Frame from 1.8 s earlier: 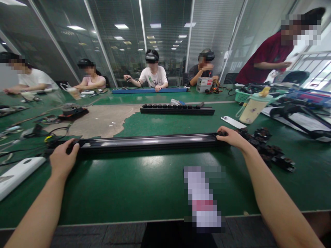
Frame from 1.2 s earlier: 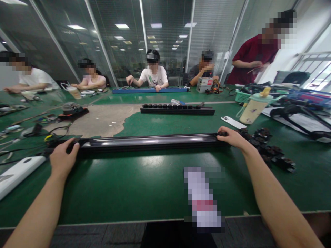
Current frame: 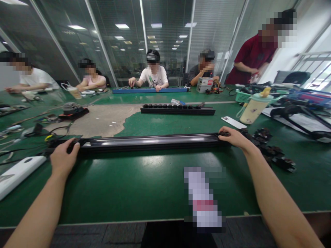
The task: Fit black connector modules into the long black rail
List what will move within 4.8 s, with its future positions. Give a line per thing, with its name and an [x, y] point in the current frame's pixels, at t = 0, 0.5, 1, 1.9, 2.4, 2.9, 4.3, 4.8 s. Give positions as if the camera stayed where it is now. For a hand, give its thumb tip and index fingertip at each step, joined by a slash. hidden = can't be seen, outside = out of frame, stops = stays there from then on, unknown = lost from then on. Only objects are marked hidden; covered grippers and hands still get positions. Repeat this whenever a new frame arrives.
right hand: [219, 137]/[220, 135] [219, 137]/[222, 134] [219, 137]/[224, 135] [220, 137]/[225, 134] stops

